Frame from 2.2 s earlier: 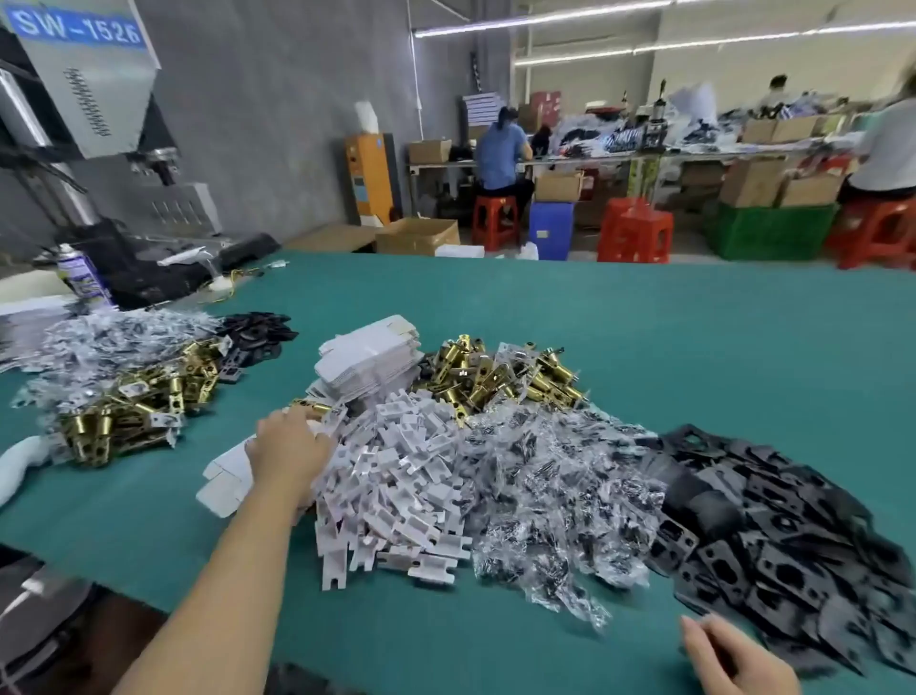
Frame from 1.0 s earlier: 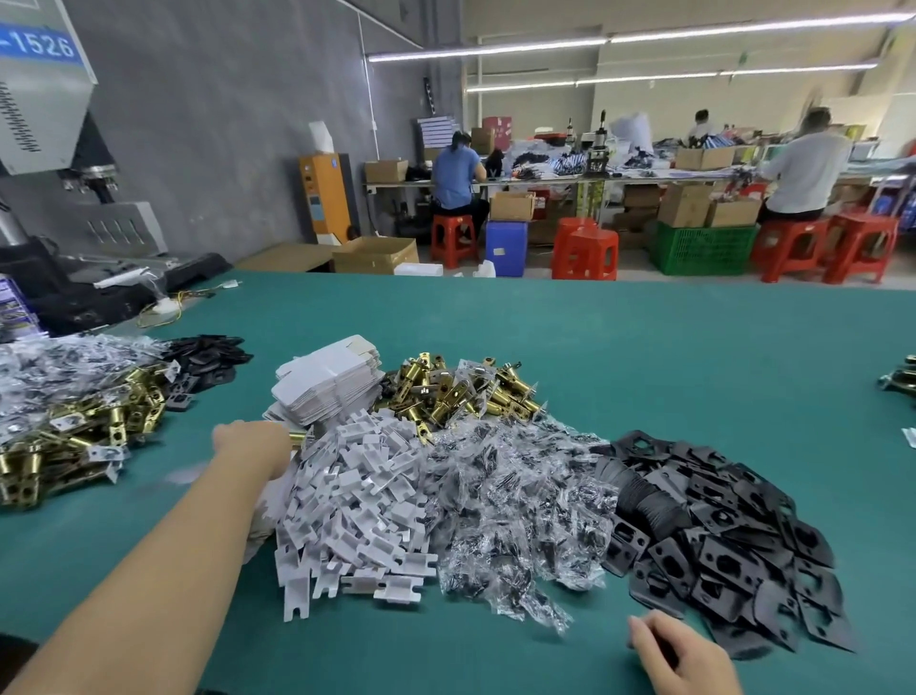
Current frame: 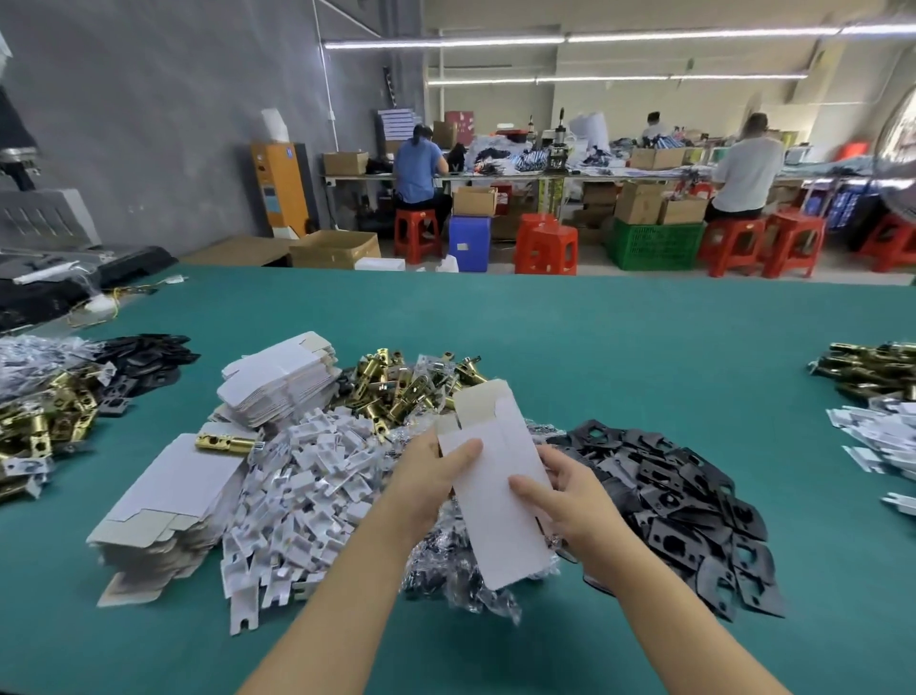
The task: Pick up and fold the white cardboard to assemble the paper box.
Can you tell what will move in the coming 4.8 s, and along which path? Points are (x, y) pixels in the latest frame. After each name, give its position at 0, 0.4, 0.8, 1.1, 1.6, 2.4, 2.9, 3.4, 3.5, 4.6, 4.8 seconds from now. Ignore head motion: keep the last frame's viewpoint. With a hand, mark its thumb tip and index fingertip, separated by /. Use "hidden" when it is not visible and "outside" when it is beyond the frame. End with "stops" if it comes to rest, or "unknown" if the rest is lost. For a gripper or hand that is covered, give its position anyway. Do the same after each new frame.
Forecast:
white cardboard box: (495, 484) (519, 496) (523, 501) (523, 515) (525, 486) (539, 482) (526, 483) (525, 487) (524, 488) (536, 520) (533, 526)
left hand: (479, 441)/(475, 419) (508, 466)/(498, 426) (522, 469)/(493, 465) (513, 470)/(500, 486) (526, 452)/(515, 480) (538, 469)/(522, 437) (506, 461)/(508, 449) (505, 466)/(499, 441) (504, 469)/(495, 436) (505, 474)/(506, 432) (503, 477)/(508, 441)
right hand: (506, 480)/(509, 448) (539, 456)/(521, 439) (537, 465)/(514, 457) (529, 461)/(519, 454) (493, 519)/(539, 434) (521, 487)/(528, 450) (544, 474)/(527, 477) (540, 479)/(530, 471) (534, 484)/(529, 468) (549, 478)/(547, 443) (548, 483)/(540, 463)

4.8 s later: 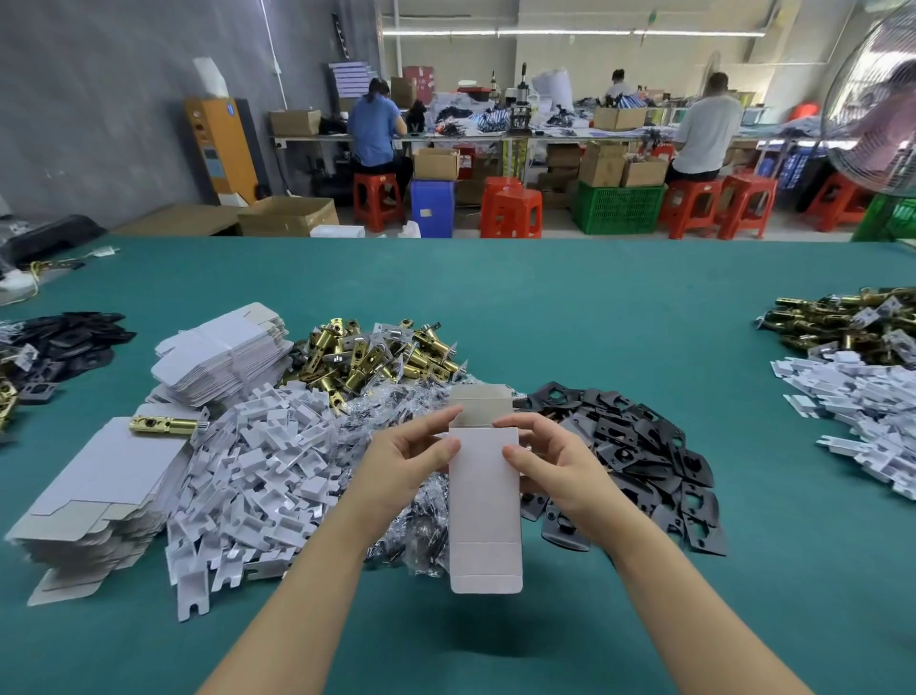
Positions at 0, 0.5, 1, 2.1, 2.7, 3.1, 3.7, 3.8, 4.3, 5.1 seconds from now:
white cardboard box: (484, 490) (496, 502) (518, 522) (517, 525) (517, 524) (521, 528) (507, 519) (507, 519) (508, 521) (507, 527)
left hand: (457, 442)/(461, 407) (459, 441)/(449, 409) (466, 468)/(473, 450) (456, 423)/(495, 430) (478, 445)/(492, 427) (487, 457)/(498, 432) (467, 438)/(476, 423) (466, 438)/(475, 423) (461, 438)/(479, 426) (446, 446)/(473, 431)
right hand: (503, 447)/(494, 426) (503, 442)/(493, 425) (499, 452)/(487, 441) (495, 447)/(484, 425) (495, 438)/(481, 431) (490, 450)/(477, 436) (484, 469)/(478, 421) stops

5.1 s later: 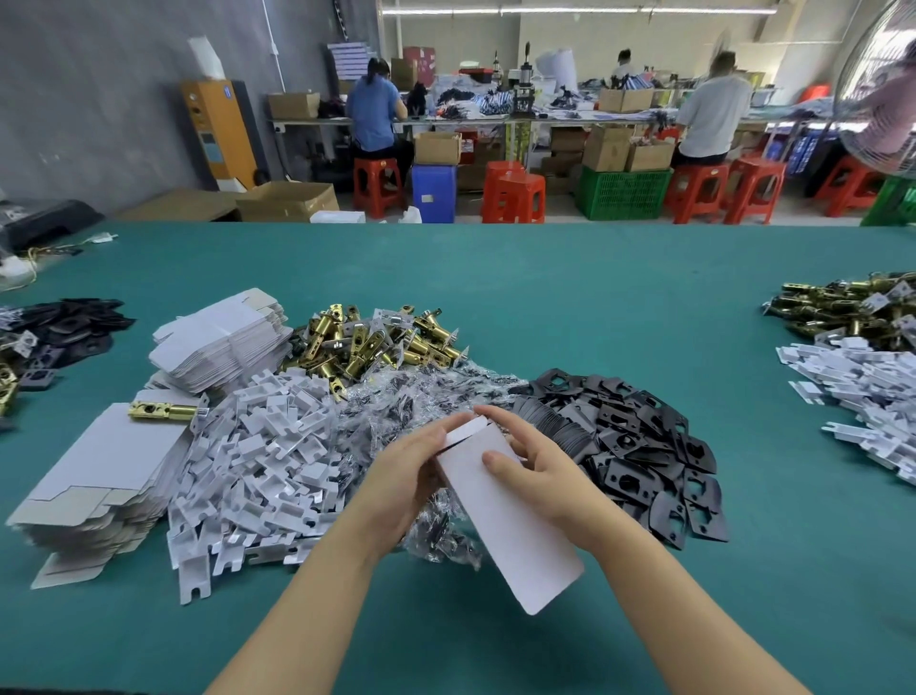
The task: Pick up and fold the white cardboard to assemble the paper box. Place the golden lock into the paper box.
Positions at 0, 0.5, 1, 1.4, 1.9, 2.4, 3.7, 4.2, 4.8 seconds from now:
white cardboard box: (508, 513) (505, 513) (507, 530) (507, 535) (513, 517) (514, 516) (489, 427) (511, 444) (518, 445)
left hand: (446, 432)/(474, 417) (446, 439)/(473, 422) (456, 447)/(468, 438) (460, 449)/(464, 445) (453, 439)/(466, 431) (464, 447)/(478, 431) (540, 451)/(481, 400) (488, 458)/(487, 425) (401, 358)/(412, 347)
right hand: (484, 451)/(475, 405) (481, 454)/(480, 396) (478, 463)/(464, 416) (469, 465)/(458, 418) (486, 440)/(474, 409) (493, 436)/(487, 420) (489, 479)/(490, 420) (501, 474)/(524, 430) (512, 477)/(529, 443)

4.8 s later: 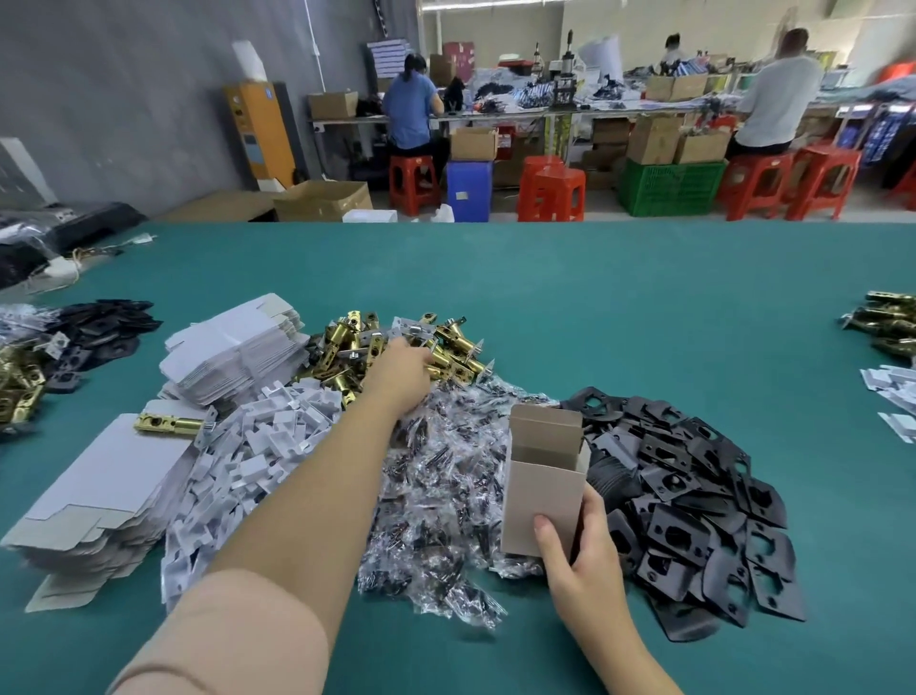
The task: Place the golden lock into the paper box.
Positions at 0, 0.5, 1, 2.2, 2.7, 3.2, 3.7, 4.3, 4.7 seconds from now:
white cardboard box: (544, 484) (542, 486) (545, 486) (536, 500) (532, 510) (533, 512) (532, 506) (543, 555) (524, 545)
golden lock latch: hidden hidden (388, 365) (543, 445) hidden hidden hidden hidden hidden
left hand: (418, 372)/(431, 359) (421, 364)/(420, 350) (418, 370)/(428, 395) (553, 433)/(544, 419) (548, 466)/(544, 454) (537, 456)/(549, 470) (523, 486)/(525, 465) (518, 583)/(537, 554) (525, 595)/(524, 587)
right hand: (536, 521)/(557, 483) (535, 523)/(556, 481) (537, 523)/(559, 485) (537, 527)/(556, 479) (531, 529)/(548, 486) (530, 527)/(547, 486) (527, 539)/(545, 493) (540, 587)/(541, 536) (536, 588)/(532, 545)

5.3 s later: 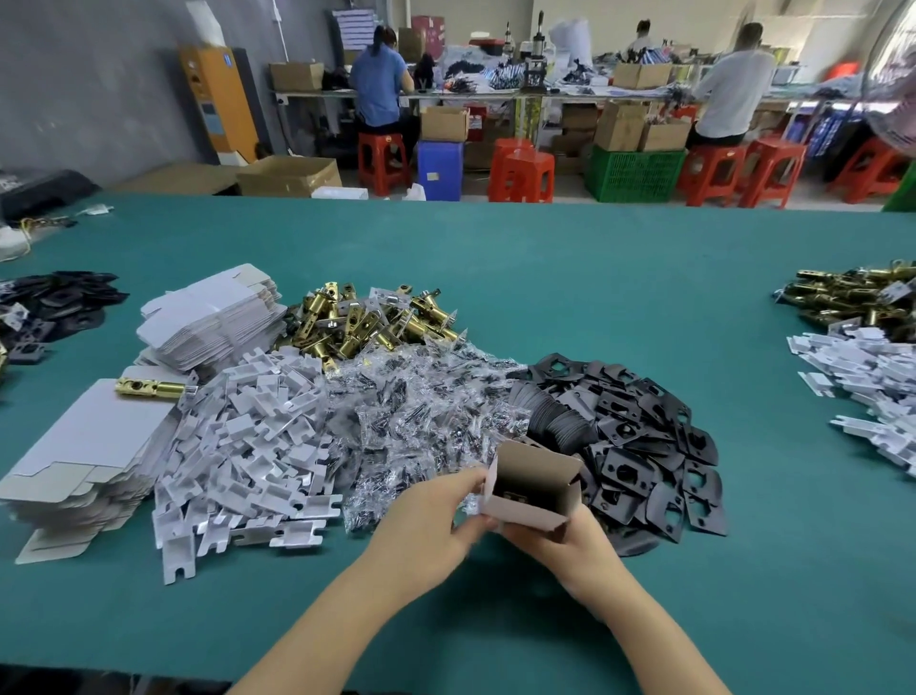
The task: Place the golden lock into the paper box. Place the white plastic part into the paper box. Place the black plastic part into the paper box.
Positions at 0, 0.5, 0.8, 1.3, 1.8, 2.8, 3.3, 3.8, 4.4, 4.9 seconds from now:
white cardboard box: (531, 490) (523, 483) (501, 482) (505, 493) (508, 492) (511, 487) (512, 482) (513, 493) (522, 490) (522, 473)
white plastic part: hidden hidden hidden hidden hidden (490, 406) (454, 403) (525, 449) hidden hidden
left hand: (493, 517)/(508, 479) (495, 513)/(506, 486) (478, 516)/(490, 492) (330, 422)/(336, 422) (259, 414)/(275, 404) (474, 407)/(493, 388) (435, 396)/(452, 395) (526, 424)/(528, 432) (535, 429)/(547, 436) (503, 499)/(507, 474)
right hand: (506, 529)/(507, 495) (504, 524)/(506, 488) (496, 530)/(496, 485) (496, 546)/(499, 501) (493, 543)/(502, 499) (504, 526)/(506, 491) (506, 521)/(506, 487) (503, 524)/(506, 492) (511, 522)/(513, 486) (510, 522)/(518, 482)

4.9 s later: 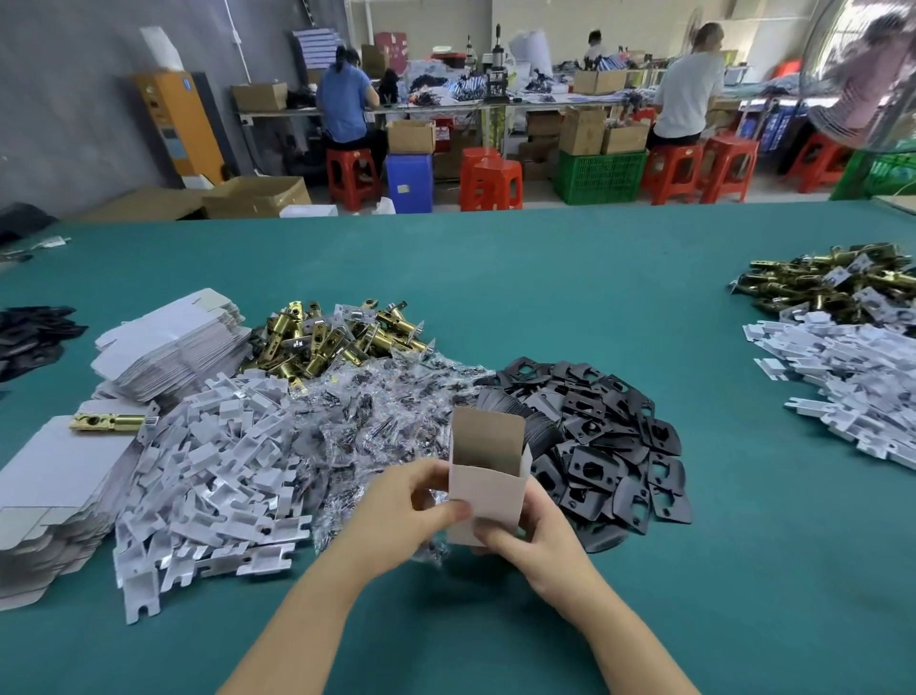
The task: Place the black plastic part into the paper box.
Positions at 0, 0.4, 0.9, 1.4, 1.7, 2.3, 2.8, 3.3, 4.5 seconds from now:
white cardboard box: (487, 479) (496, 491) (500, 494) (498, 488) (503, 490) (498, 487) (497, 489) (498, 504) (485, 494)
black plastic plate: hidden hidden (590, 453) (585, 451) (573, 393) (531, 385) (531, 395) (506, 468) hidden
left hand: (468, 507)/(472, 481) (474, 519)/(479, 496) (476, 521)/(480, 497) (475, 519)/(478, 495) (478, 518)/(481, 494) (476, 516)/(479, 494) (477, 518)/(478, 496) (477, 526)/(483, 496) (466, 522)/(466, 502)
right hand: (478, 529)/(484, 488) (572, 463)/(576, 430) (582, 458)/(579, 437) (580, 437)/(578, 441) (593, 387)/(586, 383) (552, 392)/(556, 373) (544, 397)/(534, 389) (501, 442)/(470, 436) (503, 416)/(520, 416)

